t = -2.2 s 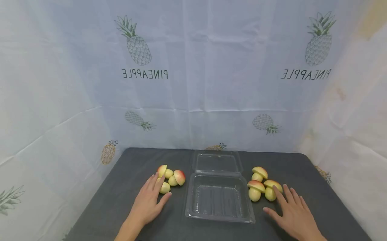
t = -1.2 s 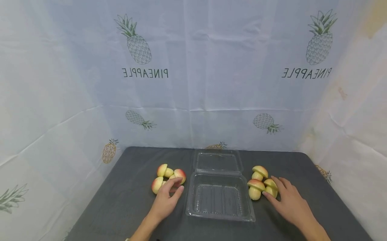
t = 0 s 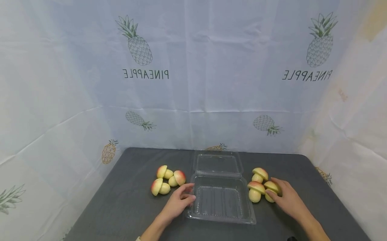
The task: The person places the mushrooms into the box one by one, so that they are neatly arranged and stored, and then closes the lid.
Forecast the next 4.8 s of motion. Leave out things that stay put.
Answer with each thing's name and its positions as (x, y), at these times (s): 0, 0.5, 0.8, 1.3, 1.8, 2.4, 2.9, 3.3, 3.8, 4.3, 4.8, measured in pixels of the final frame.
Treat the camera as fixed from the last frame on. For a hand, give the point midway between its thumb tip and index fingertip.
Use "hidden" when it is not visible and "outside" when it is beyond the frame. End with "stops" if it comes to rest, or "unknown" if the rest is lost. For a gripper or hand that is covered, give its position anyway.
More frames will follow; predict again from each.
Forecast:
yellow toy mushroom with red-tinted cap: (272, 191) (272, 191) (273, 190) (272, 187) (260, 183) (247, 182) (241, 182) (235, 182) (227, 183) (220, 186) (214, 187)
right hand: (271, 187) (271, 187) (272, 187) (272, 184) (260, 179) (246, 179) (239, 178) (233, 179) (224, 179) (216, 182) (210, 183)

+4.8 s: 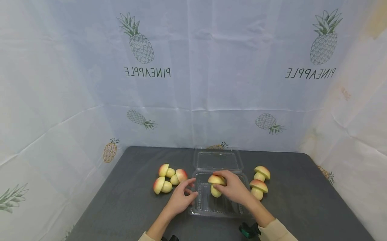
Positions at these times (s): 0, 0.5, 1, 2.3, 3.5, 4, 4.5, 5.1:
yellow toy mushroom with red-tinted cap: (216, 185) (211, 186) (206, 187) stops
right hand: (213, 182) (207, 183) (203, 185) (210, 184) (239, 189) (254, 184) (260, 183) (260, 186)

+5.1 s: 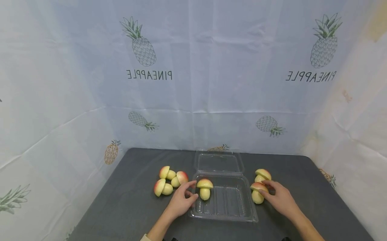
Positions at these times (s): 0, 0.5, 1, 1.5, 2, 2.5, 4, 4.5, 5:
yellow toy mushroom with red-tinted cap: (258, 193) (258, 192) (259, 189) (254, 185) (242, 181) (233, 184) (221, 190) stops
right hand: (261, 189) (260, 188) (259, 183) (254, 179) (242, 176) (231, 179) (220, 187) (223, 185) (229, 184)

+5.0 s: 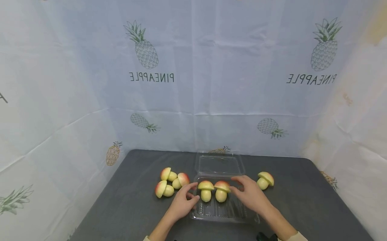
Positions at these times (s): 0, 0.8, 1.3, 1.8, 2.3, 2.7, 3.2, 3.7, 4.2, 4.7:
yellow toy mushroom with red-tinted cap: (264, 180) (264, 180) (264, 180) (264, 180) (263, 180) (264, 181) (261, 181) (258, 181) (252, 183) (245, 187)
right hand: (231, 186) (249, 192) (259, 184) (266, 178) (266, 177) (266, 176) (263, 176) (260, 176) (252, 177) (244, 183)

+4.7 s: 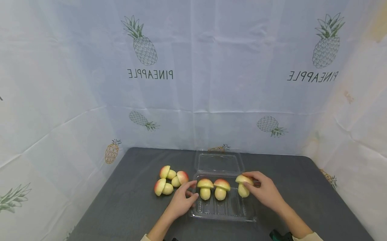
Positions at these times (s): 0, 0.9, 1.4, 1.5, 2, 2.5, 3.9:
yellow toy mushroom with red-tinted cap: (244, 185) (237, 189) stops
left hand: (198, 191) (198, 191) (198, 191) (198, 191) (198, 191) (198, 191) (191, 187)
right hand: (243, 181) (235, 186) (235, 188) (235, 188) (233, 185) (235, 184) (245, 194)

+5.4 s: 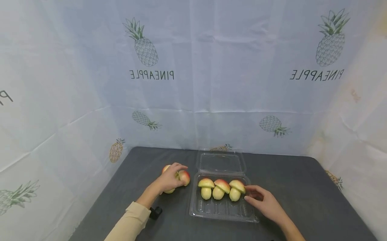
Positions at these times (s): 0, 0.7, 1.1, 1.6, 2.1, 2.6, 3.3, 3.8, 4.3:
yellow toy mushroom with red-tinted cap: (182, 178) (184, 178) (185, 178) (184, 175) (184, 172) (191, 174) (202, 183) (206, 192) (207, 199)
left hand: (186, 177) (188, 178) (190, 178) (188, 173) (187, 168) (193, 170) (205, 179) (210, 189) (211, 197)

